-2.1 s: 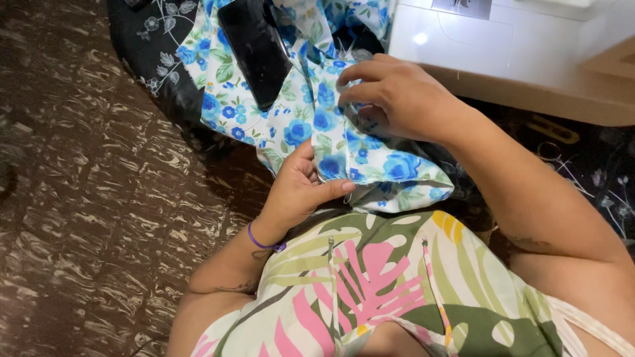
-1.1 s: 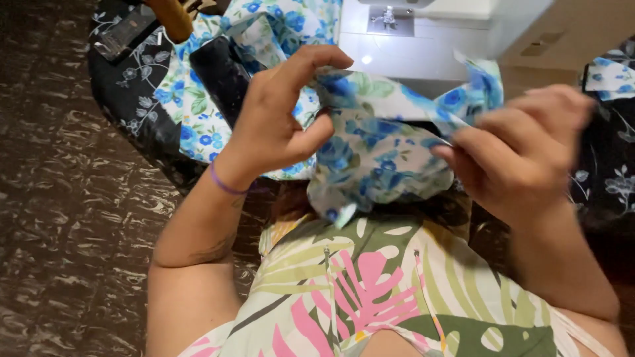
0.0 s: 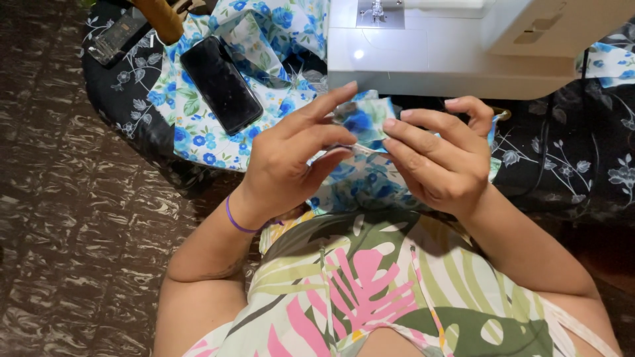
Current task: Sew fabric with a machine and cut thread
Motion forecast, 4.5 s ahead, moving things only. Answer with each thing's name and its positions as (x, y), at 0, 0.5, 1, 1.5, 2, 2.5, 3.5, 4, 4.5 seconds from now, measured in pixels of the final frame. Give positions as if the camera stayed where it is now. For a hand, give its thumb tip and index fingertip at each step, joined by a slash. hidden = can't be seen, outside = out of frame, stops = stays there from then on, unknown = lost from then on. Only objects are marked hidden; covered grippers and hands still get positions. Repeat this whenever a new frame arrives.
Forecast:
left hand: (348, 145)/(349, 141) (345, 153)/(358, 141) (361, 157)/(357, 153) (337, 157)/(344, 152) (314, 189)/(320, 176) (315, 181)/(321, 175) (332, 167)/(337, 160) (326, 177)/(361, 150) (337, 175)/(351, 127)
right hand: (385, 153)/(386, 145) (394, 158)/(406, 159) (398, 158)/(396, 152) (404, 153)/(405, 150) (397, 202)/(401, 200) (376, 220)/(371, 197) (387, 186)/(391, 188) (408, 169)/(409, 170) (429, 164)/(432, 155)

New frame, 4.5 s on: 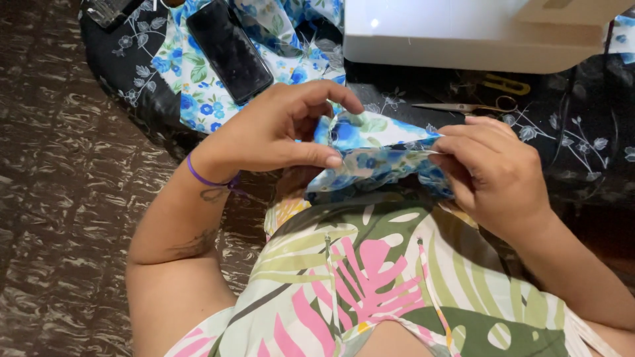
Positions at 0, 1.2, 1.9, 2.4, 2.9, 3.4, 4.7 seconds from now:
blue floral fabric piece: (382, 154) (408, 162) (418, 159) (411, 152) (387, 144) (369, 144) (398, 145)
left hand: (343, 163)/(358, 115) (364, 130)/(370, 134) (364, 129)/(370, 118) (337, 101)/(346, 102) (327, 86)/(324, 78) (334, 98)/(338, 94) (341, 96)/(340, 91)
right hand: (435, 154)/(438, 146) (459, 181)/(488, 178) (482, 162)/(497, 163) (507, 157)/(520, 155) (490, 211)/(489, 196) (400, 149)/(410, 111) (529, 165)/(538, 158)

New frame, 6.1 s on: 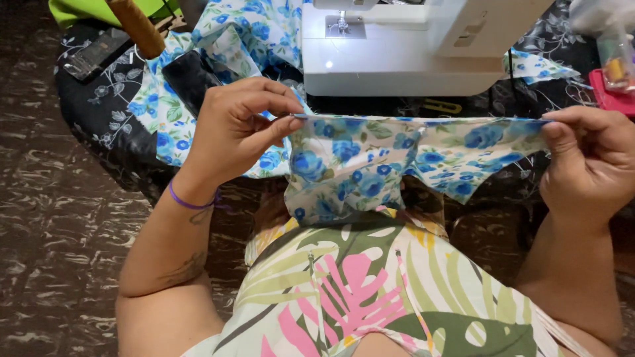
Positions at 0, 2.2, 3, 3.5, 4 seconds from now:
blue floral fabric piece: (382, 157) (382, 116) (371, 110) (392, 113) (350, 160)
right hand: (550, 116)/(556, 117) (424, 40)/(450, 52) (441, 49)/(450, 45) (437, 47)/(439, 44) (430, 175)/(404, 158)

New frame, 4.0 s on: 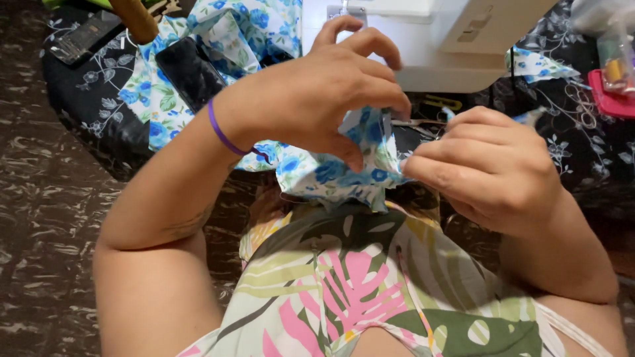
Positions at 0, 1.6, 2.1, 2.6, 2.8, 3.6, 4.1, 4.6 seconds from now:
blue floral fabric piece: (352, 164) (276, 100) (263, 87) (269, 87) (268, 97) (277, 97) (278, 95) (282, 93)
right hand: (435, 184)/(408, 164) (339, 74)/(344, 61) (327, 92)/(350, 81) (307, 78)/(307, 68) (311, 85)/(310, 73) (312, 89)/(310, 78) (316, 85)/(311, 78) (320, 89)/(318, 84)

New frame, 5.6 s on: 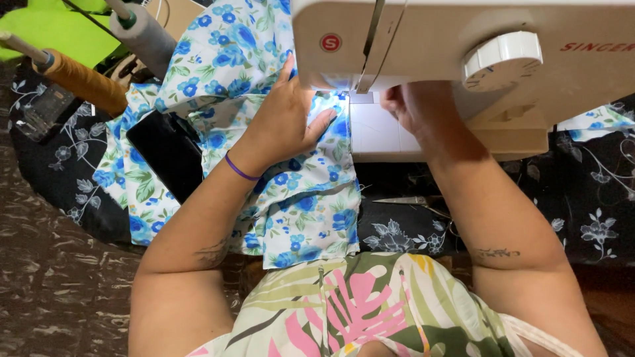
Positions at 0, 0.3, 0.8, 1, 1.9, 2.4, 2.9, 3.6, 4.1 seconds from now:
blue floral fabric piece: (298, 178) (298, 177) (297, 175) (297, 173) (296, 163) (291, 162) (303, 161) stops
left hand: (336, 112)/(334, 69) (337, 112)/(338, 70) (346, 181)/(348, 160) (343, 180)/(347, 177) (347, 176)/(352, 177) (349, 179)/(345, 171) (352, 108)/(333, 88) (350, 107)/(325, 92) (351, 106)/(324, 95)
right hand: (398, 99)/(403, 88) (376, 133)/(378, 130) (349, 187)/(349, 197) (349, 188)/(349, 197) (353, 172)/(347, 168) (349, 166)/(347, 168) (348, 164)/(345, 167) (351, 159)/(350, 162) (353, 157)/(351, 159)

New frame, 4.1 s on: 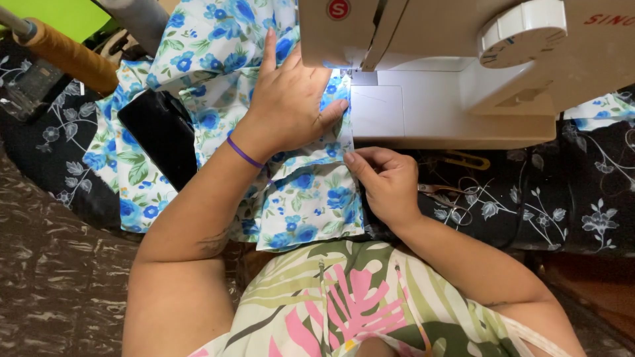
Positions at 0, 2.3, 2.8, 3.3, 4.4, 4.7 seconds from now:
blue floral fabric piece: (298, 161) (264, 187) stops
white sewing thread: hidden (360, 98) (342, 52) (351, 284) (340, 70) (359, 79)
left hand: (347, 102)/(319, 89) (322, 145)/(343, 105) (253, 192)/(314, 73) outside (310, 63)/(304, 91) (334, 95)/(328, 104)

